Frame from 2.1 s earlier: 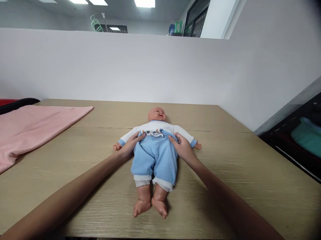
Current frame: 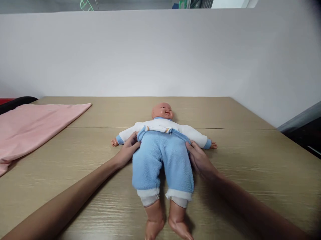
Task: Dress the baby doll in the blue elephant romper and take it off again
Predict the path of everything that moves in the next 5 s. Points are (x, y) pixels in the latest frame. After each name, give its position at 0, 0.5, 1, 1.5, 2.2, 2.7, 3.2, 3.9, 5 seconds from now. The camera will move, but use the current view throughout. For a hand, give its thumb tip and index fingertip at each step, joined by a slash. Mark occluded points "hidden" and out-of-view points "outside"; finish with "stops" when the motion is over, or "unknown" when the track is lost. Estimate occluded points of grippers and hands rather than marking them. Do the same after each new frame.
blue elephant romper: (162, 160) (168, 162) (167, 161) (166, 163) (163, 166) (163, 168) (162, 165) (166, 162) (173, 165)
left hand: (146, 143)/(146, 137) (144, 140)/(148, 138) (142, 134)/(142, 137) (147, 142)/(148, 142) (136, 147)/(139, 144) (138, 132)/(138, 135) (139, 128)/(137, 132) (137, 127)/(134, 132) unknown
right hand: (184, 142)/(181, 142) (188, 135)/(183, 138) (186, 138)/(187, 137) (148, 122)/(146, 121) (147, 124)/(133, 119) (150, 135)/(142, 131) (142, 128)/(143, 129) (146, 127)/(147, 129) (154, 124)/(153, 123)

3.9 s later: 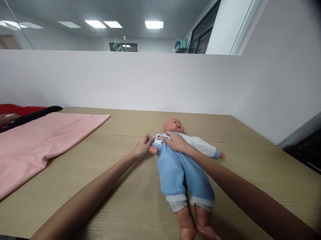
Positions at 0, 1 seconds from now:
blue elephant romper: (182, 169) (188, 172)
right hand: (163, 137)/(163, 139) (170, 135)/(169, 134)

